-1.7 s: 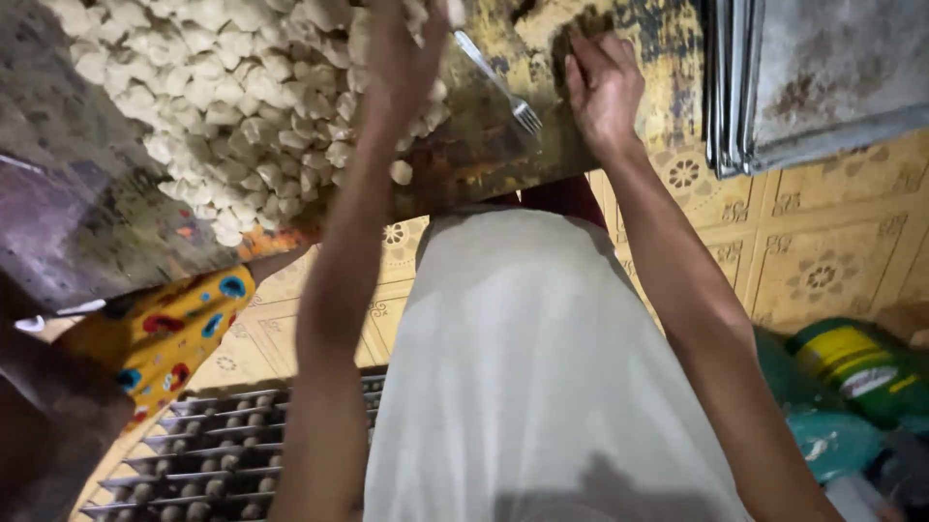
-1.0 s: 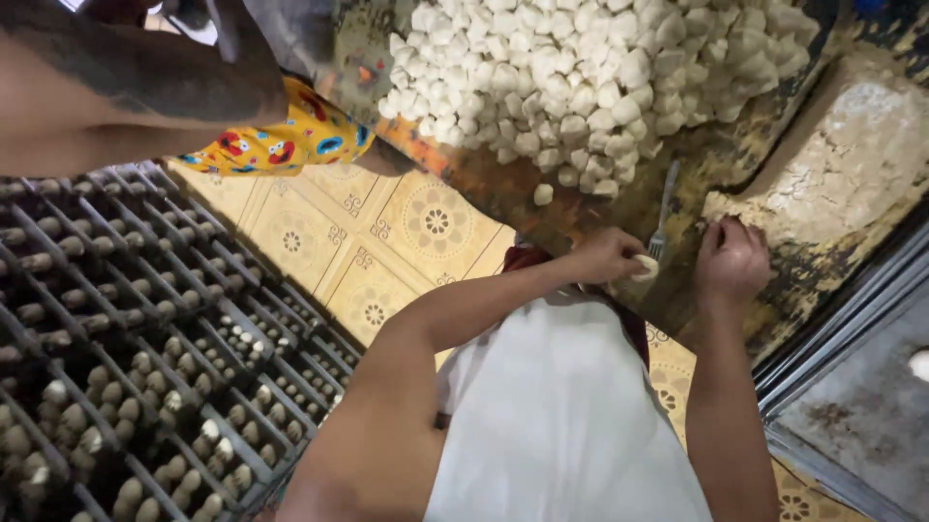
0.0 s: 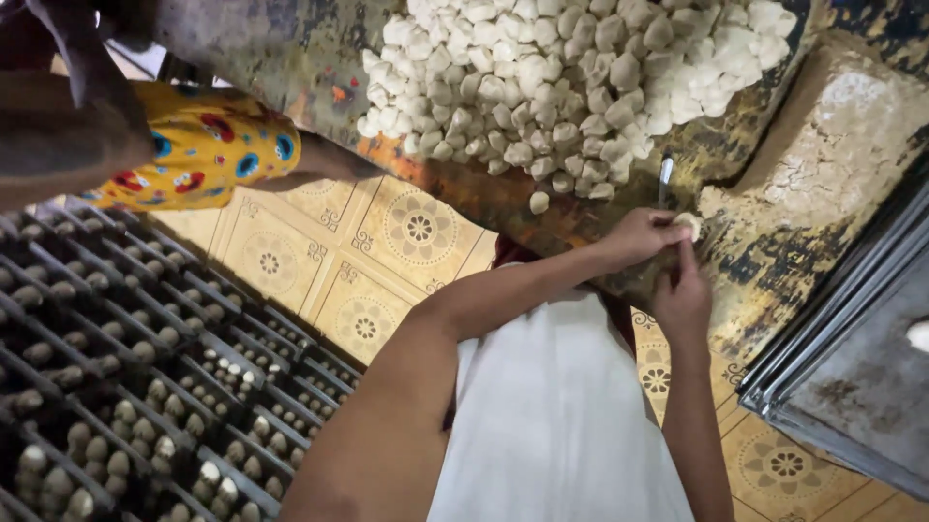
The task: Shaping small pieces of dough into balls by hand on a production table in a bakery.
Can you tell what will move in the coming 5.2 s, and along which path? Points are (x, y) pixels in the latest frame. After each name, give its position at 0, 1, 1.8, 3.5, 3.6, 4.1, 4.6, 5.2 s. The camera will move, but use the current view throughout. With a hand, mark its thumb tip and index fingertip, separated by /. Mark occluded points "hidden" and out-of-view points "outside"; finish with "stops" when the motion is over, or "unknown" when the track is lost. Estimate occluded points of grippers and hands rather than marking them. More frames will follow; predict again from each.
small white dough piece: (687, 226) (699, 264) hidden hidden hidden hidden hidden hidden
small white dough piece: hidden hidden hidden hidden (697, 172) (667, 242) (718, 219) (706, 236)
left hand: (685, 225)/(682, 216) (697, 269)/(712, 259) (662, 292)/(698, 276) (733, 120)/(722, 129) (707, 159)/(714, 144) (671, 243)/(668, 243) (716, 228)/(709, 216) (694, 247)/(697, 233)
right hand: (671, 271)/(682, 238) (695, 276)/(713, 260) (687, 277)/(695, 266) (738, 248)/(735, 243) (747, 224)/(762, 217) (751, 210)/(749, 210) (742, 245)/(744, 230) (705, 244)/(719, 234)

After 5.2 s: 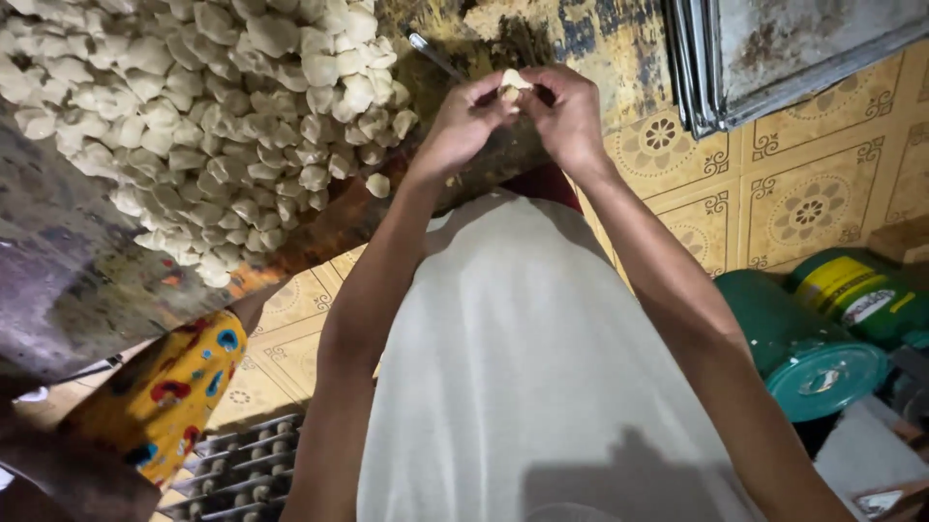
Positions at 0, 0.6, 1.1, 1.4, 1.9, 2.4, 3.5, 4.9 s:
small white dough piece: (514, 83) (543, 74) hidden hidden hidden (555, 105) hidden outside
left hand: (517, 102)/(512, 78) (554, 89)/(552, 72) (538, 110)/(545, 116) (541, 135)/(540, 136) (522, 153)/(541, 117) (549, 109)/(549, 88) (584, 85)/(586, 70) unknown
right hand: (519, 95)/(517, 75) (541, 80)/(546, 61) (538, 122)/(534, 108) (539, 133)/(533, 126) (538, 127)/(538, 122) (562, 96)/(558, 93) (571, 61)/(580, 53) outside

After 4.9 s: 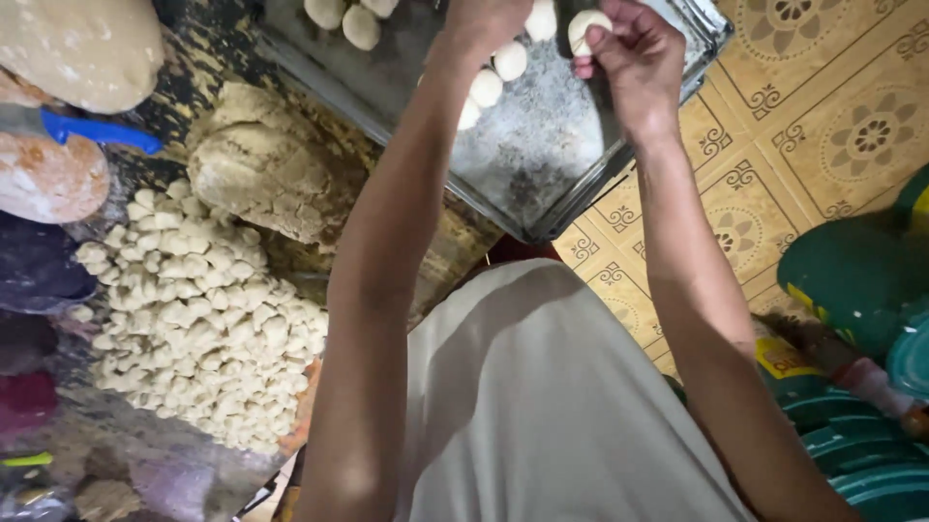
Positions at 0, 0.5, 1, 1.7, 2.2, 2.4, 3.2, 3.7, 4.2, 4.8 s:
small white dough piece: (588, 30) (543, 38) hidden hidden hidden hidden hidden hidden hidden hidden
small white dough piece: hidden hidden hidden (339, 336) (359, 323) (361, 323) (370, 323) (367, 312) (361, 277) (365, 312)
pinch of tan filling: hidden hidden hidden hidden hidden hidden hidden (376, 240) (362, 273) hidden
right hand: (589, 29)/(590, 11) (563, 30)/(569, 19) unknown

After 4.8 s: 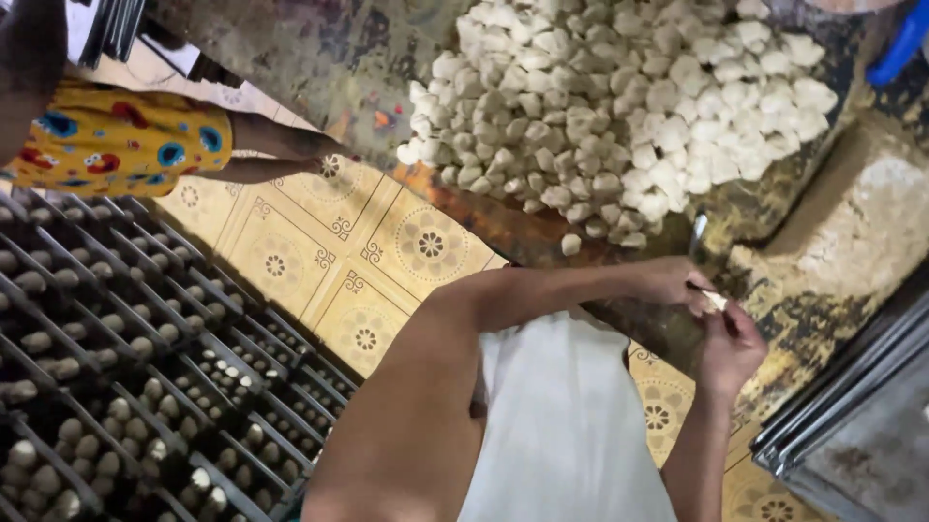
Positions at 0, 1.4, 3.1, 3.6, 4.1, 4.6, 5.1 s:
small white dough piece: hidden hidden hidden (735, 263) (695, 290) (736, 284) (733, 291)
pinch of tan filling: hidden hidden hidden hidden hidden (771, 298) (740, 290)
left hand: (711, 309)/(717, 306) (710, 344)/(730, 342) (808, 193)/(831, 177) (731, 262)/(744, 256) (696, 296)/(693, 292) (738, 285)/(721, 291) (733, 294)/(734, 285)
right hand: (712, 309)/(723, 297) (714, 337)/(720, 338) unknown

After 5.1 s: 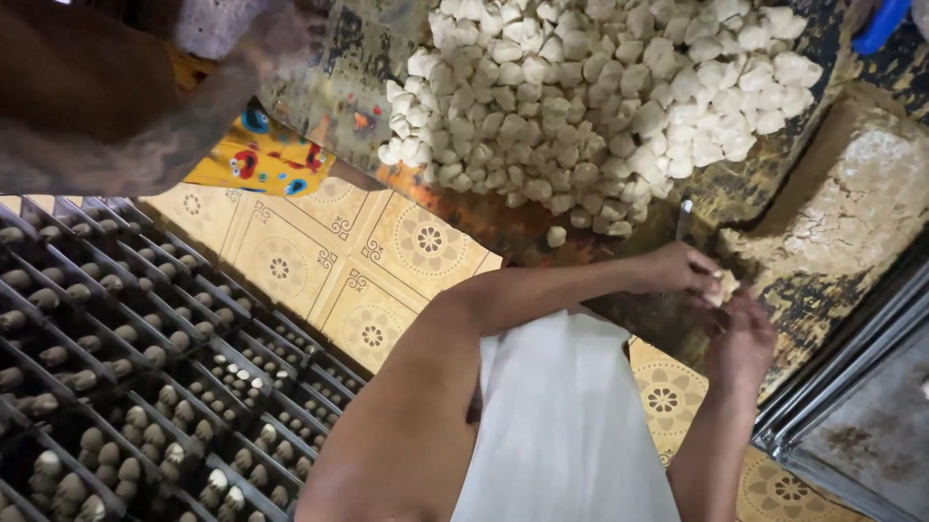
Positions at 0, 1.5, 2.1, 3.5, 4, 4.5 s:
small white dough piece: (721, 287) hidden (722, 323) hidden hidden hidden
left hand: (721, 290)/(724, 279) (710, 318)/(716, 321) (759, 299)/(777, 286) outside (831, 179)/(849, 150) unknown
right hand: (738, 306)/(753, 292) (704, 317)/(711, 312) (729, 329)/(739, 322) unknown

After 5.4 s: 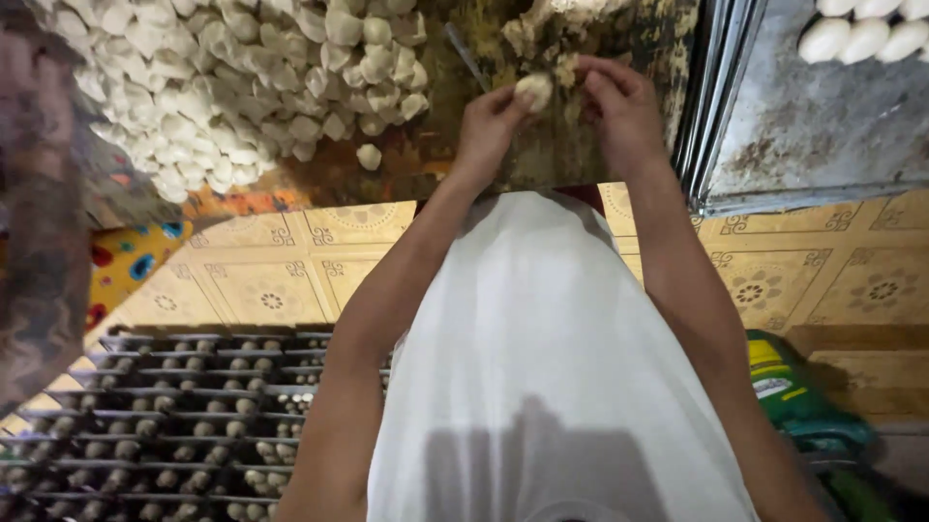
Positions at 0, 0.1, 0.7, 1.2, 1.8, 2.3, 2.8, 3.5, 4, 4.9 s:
small white dough piece: (533, 93) (544, 73) (537, 110) (558, 117) (568, 136) (562, 136) (742, 134) (775, 127) stops
small white dough piece: hidden hidden hidden hidden hidden hidden hidden hidden (470, 131) (521, 58)
left hand: (531, 99)/(535, 89) (541, 86)/(545, 74) (529, 128)/(533, 93) (556, 124)/(563, 106) (558, 132)/(565, 134) (541, 143)/(576, 117) (578, 141)/(591, 120) outside/(447, 7) (477, 144)/(476, 117) (520, 73)/(521, 54)
right hand: (585, 80)/(574, 66) (572, 100)/(564, 65) (539, 119)/(542, 106) (565, 123)/(562, 114) (572, 133)/(573, 120) (569, 133)/(568, 128) (730, 145)/(744, 138) (608, 153)/(593, 150) (515, 39)/(521, 35) (538, 112)/(532, 77)

